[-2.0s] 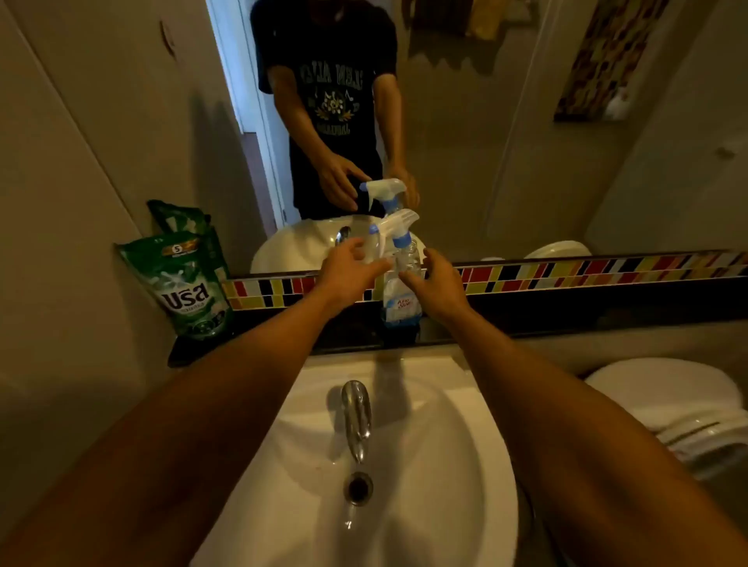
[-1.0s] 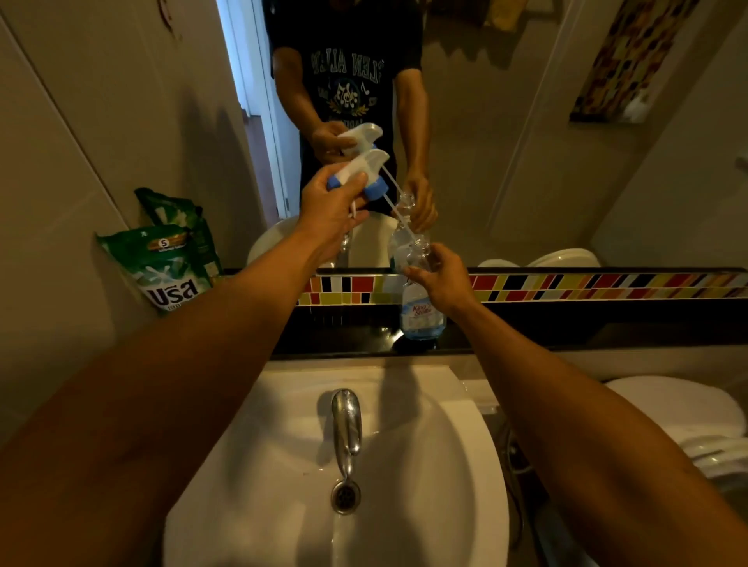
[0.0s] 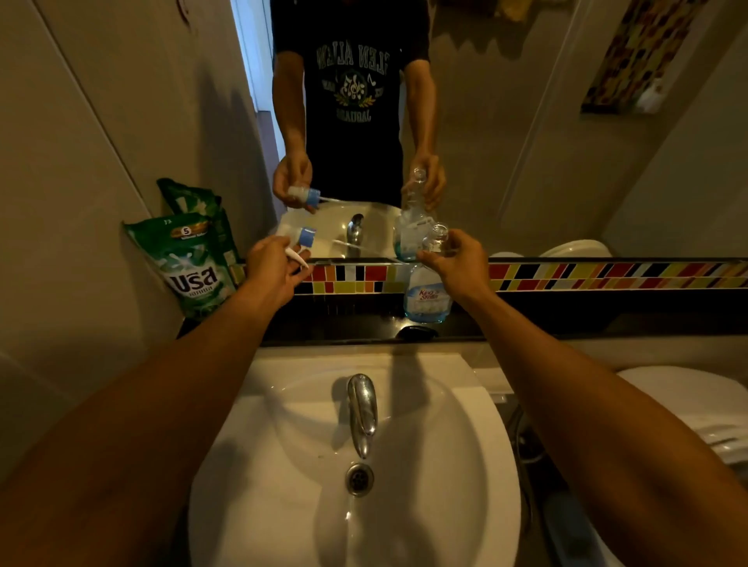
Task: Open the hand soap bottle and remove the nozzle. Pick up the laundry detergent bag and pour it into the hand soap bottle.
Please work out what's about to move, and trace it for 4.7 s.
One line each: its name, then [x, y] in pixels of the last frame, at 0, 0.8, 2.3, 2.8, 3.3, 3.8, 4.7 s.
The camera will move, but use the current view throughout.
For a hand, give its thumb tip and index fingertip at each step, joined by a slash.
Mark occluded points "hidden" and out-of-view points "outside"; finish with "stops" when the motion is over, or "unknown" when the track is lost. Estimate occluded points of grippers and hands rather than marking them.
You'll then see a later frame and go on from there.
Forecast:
clear bottle with blue label: [428, 284] [374, 288] [375, 280] stops
white and blue spray nozzle: [292, 238] [312, 305] [304, 320] [304, 320] [304, 320] [304, 320] hidden
green laundry detergent bag: [185, 268] [185, 268] [187, 269] [182, 264] [198, 266] [243, 276] [303, 257]
left hand: [291, 241]/[290, 236] [297, 314]/[300, 315] [190, 286]/[177, 269] [163, 284]/[162, 273] [181, 288]/[175, 268] [212, 265]/[215, 265] [275, 223]/[272, 208]
right hand: [420, 254]/[431, 238] [368, 267]/[375, 254] [289, 275]/[287, 258] [223, 263]/[217, 255] [242, 260]/[237, 265] [290, 271]/[285, 275] [338, 275]/[336, 269]

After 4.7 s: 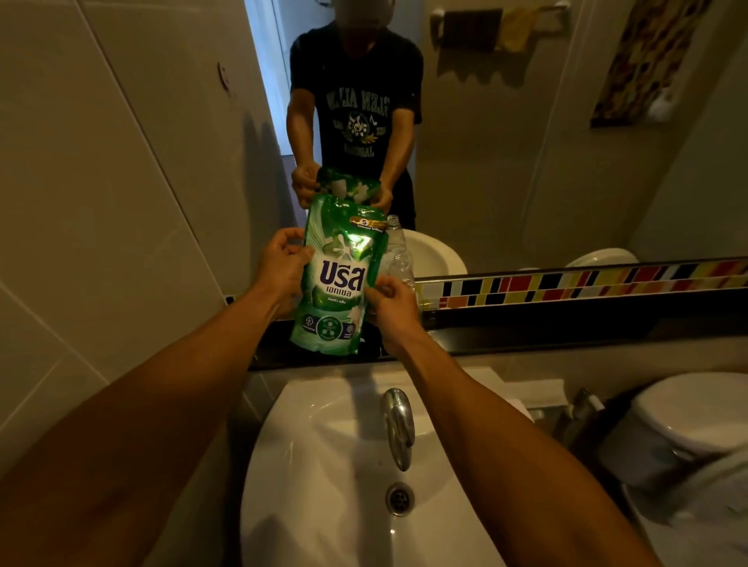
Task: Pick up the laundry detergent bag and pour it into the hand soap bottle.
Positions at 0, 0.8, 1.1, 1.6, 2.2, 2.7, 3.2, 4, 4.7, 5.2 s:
left hand: [313, 248]/[309, 236] [316, 245]/[314, 231] [319, 247]/[319, 233] [326, 244]/[328, 228] [328, 240]/[330, 224] [327, 240]/[328, 225] [328, 237]/[328, 220] stops
right hand: [369, 292]/[367, 287] [367, 288]/[363, 275] [360, 298]/[368, 275] [358, 299]/[368, 279] [360, 301]/[369, 280] [355, 302]/[369, 280] [355, 299]/[367, 277] stops

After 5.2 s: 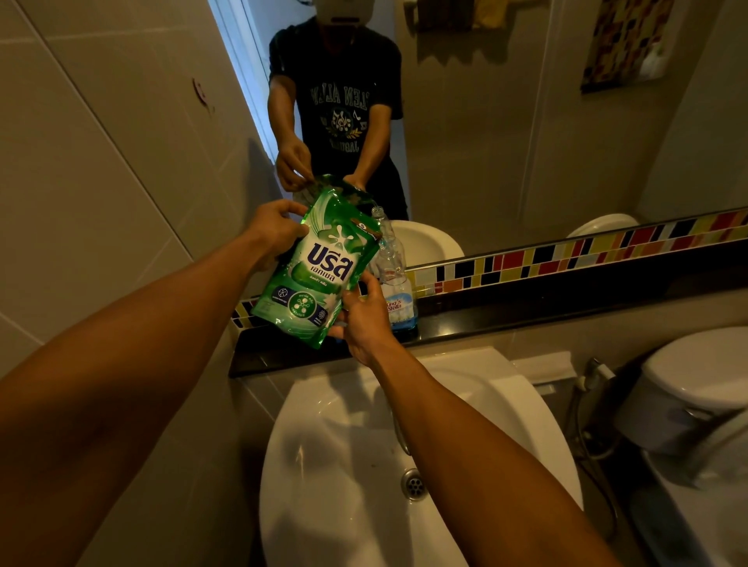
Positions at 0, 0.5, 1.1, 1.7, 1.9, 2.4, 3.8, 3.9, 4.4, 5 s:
green laundry detergent bag: [321, 268] [320, 266] [319, 266] [319, 266] [318, 266] [318, 266] [342, 285] [346, 285] [308, 297] [244, 303]
left hand: [307, 230]/[307, 214] [306, 228]/[306, 211] [306, 228]/[306, 211] [305, 226]/[305, 210] [306, 227]/[306, 212] [305, 227]/[307, 213] [313, 263]/[309, 250] [314, 268]/[310, 258] [277, 297]/[273, 290] [213, 321]/[208, 312]
right hand: [337, 289]/[346, 266] [338, 289]/[345, 266] [337, 289]/[345, 269] [336, 288]/[345, 269] [336, 289]/[345, 269] [335, 290]/[343, 271] [371, 302]/[368, 290] [378, 300]/[373, 295] [347, 299]/[343, 298] [282, 301]/[276, 300]

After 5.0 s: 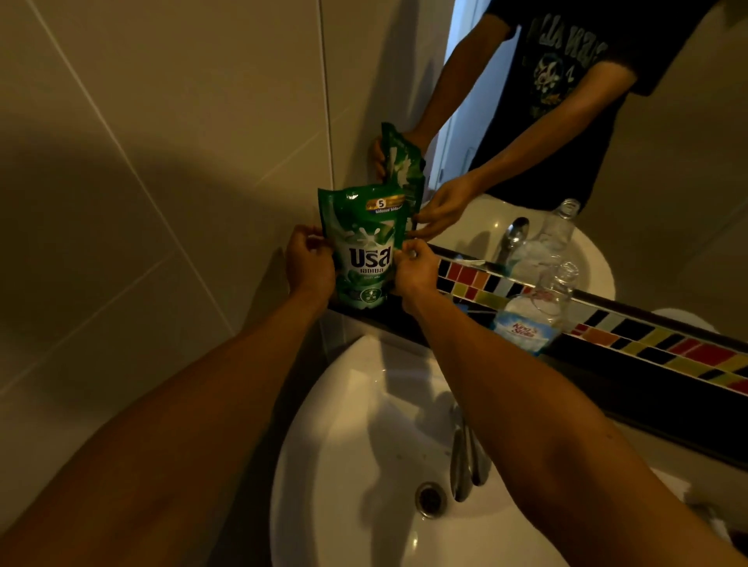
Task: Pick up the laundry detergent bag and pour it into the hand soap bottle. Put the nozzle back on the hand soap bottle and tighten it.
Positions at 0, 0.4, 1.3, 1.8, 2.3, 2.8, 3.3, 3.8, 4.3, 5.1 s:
clear bottle with blue label: [536, 316] [536, 316] [536, 316] [536, 316] [530, 318] [538, 334] [591, 395] [602, 411] [576, 387] [551, 372]
white and blue spray nozzle: hidden hidden [448, 313] [448, 313] [449, 311] [431, 252] [477, 133] [516, 126] [613, 219] [590, 227]
left hand: [325, 247]/[325, 236] [313, 247]/[317, 236] [438, 323]/[423, 302] [452, 317]/[431, 300] [455, 323]/[443, 315] [437, 260]/[422, 250] [476, 145]/[456, 127] [514, 140]/[498, 121] [600, 227]/[605, 192] [593, 263]/[585, 201]
right hand: [400, 257]/[396, 255] [387, 250]/[383, 246] [502, 330]/[501, 326] [537, 307]/[570, 282] [535, 310]/[545, 291] [550, 312]/[559, 293] [595, 361]/[600, 335] [602, 372]/[606, 346] [575, 343]/[586, 322] [556, 325]/[558, 307]

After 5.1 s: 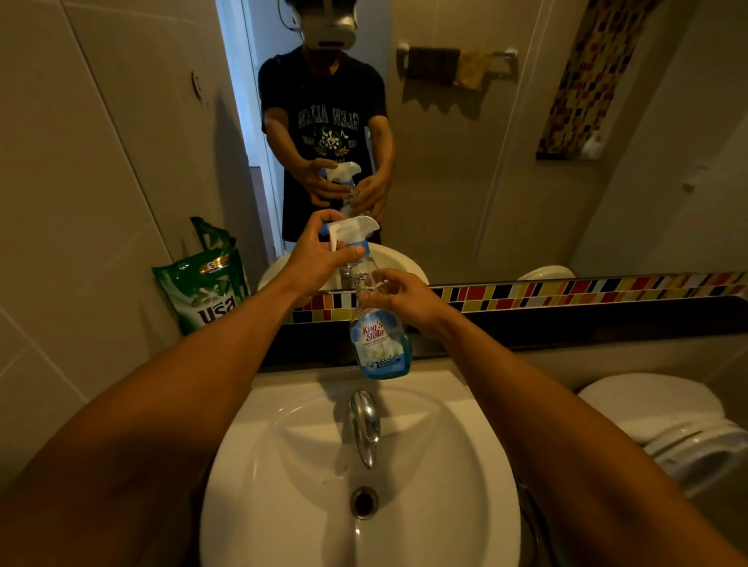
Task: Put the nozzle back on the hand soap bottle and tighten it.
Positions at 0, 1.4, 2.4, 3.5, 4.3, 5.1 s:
clear bottle with blue label: [378, 329] [380, 318] [384, 315] [382, 311] [382, 310] [380, 321]
white and blue spray nozzle: [352, 231] [353, 228] [359, 223] stops
left hand: [363, 251]/[345, 219] [362, 243]/[345, 214] [364, 242]/[351, 210] [364, 232]/[351, 203] [373, 229]/[350, 200] [372, 236]/[359, 201]
right hand: [363, 295]/[363, 286] [364, 289]/[367, 282] [366, 284]/[369, 276] [363, 279]/[367, 267] [362, 277]/[365, 266] [370, 286]/[365, 274]

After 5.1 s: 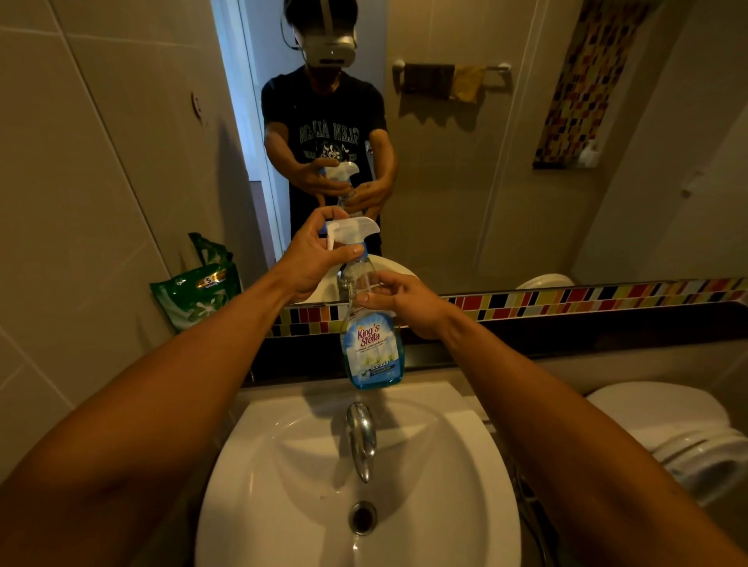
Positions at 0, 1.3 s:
white and blue spray nozzle: [351, 233] [377, 259]
left hand: [362, 250]/[350, 216] [360, 340]/[356, 331]
right hand: [362, 298]/[356, 287] [371, 311]/[377, 293]

